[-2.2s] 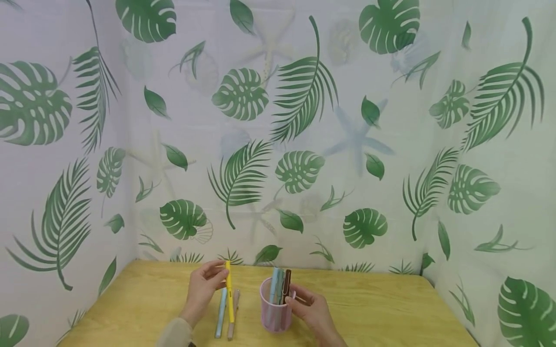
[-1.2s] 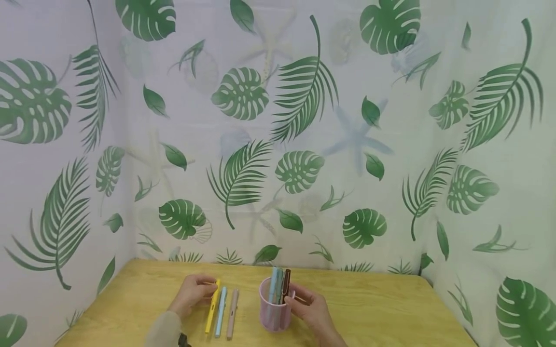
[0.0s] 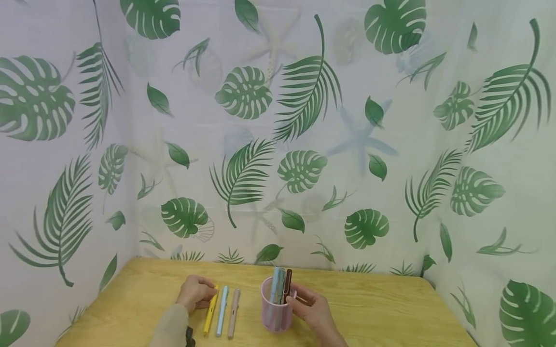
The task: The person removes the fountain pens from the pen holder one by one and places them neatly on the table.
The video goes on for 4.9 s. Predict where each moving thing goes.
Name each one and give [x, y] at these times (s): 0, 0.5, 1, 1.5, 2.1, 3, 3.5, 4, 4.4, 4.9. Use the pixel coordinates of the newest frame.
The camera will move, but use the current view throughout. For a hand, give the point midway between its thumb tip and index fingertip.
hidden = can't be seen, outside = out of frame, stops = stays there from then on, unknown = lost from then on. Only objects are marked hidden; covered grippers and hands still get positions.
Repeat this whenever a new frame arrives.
left hand: [229, 280] [230, 282] [229, 280] [228, 281] [229, 281] [227, 281] [229, 272] [240, 269] [256, 265] [268, 263]

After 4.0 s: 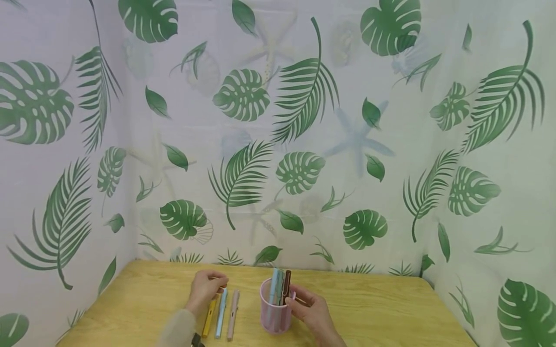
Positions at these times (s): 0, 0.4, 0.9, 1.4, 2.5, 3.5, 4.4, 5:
left hand: [239, 270] [255, 267] [266, 264] [276, 261] [286, 262] [285, 262] [282, 256] [280, 257]

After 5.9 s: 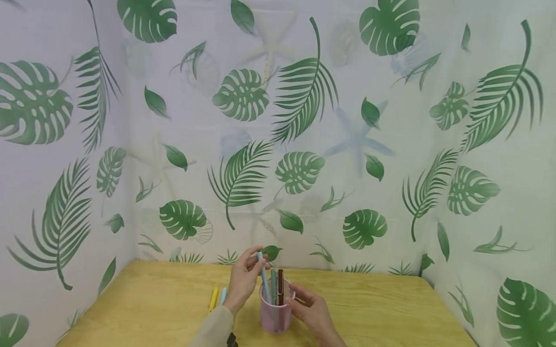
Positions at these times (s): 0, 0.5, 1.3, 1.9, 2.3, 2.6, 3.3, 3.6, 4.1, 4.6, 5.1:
light blue fountain pen: [265, 280] [262, 278] [255, 268] [245, 266] [234, 273] [226, 276] [216, 285] [212, 288] [207, 294] [203, 305] [199, 311]
left hand: [274, 246] [271, 244] [261, 237] [250, 238] [240, 242] [235, 244] [228, 251] [225, 255] [223, 259] [221, 269] [219, 279]

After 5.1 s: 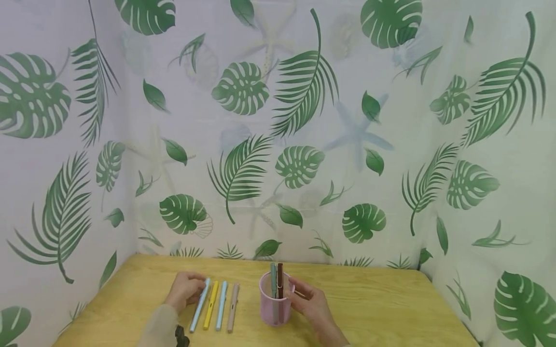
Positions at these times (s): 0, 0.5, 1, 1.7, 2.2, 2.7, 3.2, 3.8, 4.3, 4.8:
left hand: [219, 273] [221, 275] [219, 276] [216, 276] [217, 273] [224, 267] [239, 268] [254, 266] [269, 261] [280, 260]

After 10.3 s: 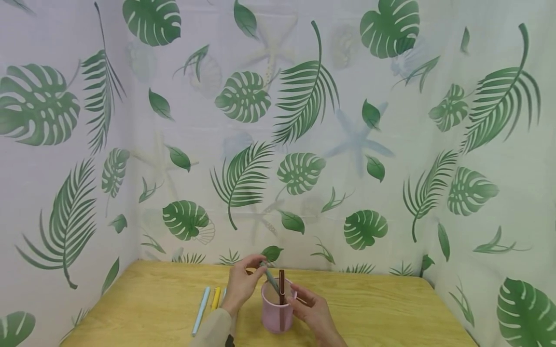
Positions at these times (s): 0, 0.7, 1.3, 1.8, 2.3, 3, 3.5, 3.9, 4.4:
gray-green fountain pen: [274, 283] [266, 276] [254, 267] [241, 270] [235, 279] [216, 283] [206, 289] [203, 294] [193, 300]
left hand: [276, 254] [267, 245] [254, 238] [245, 239] [238, 245] [222, 248] [221, 252] [218, 261] [212, 266]

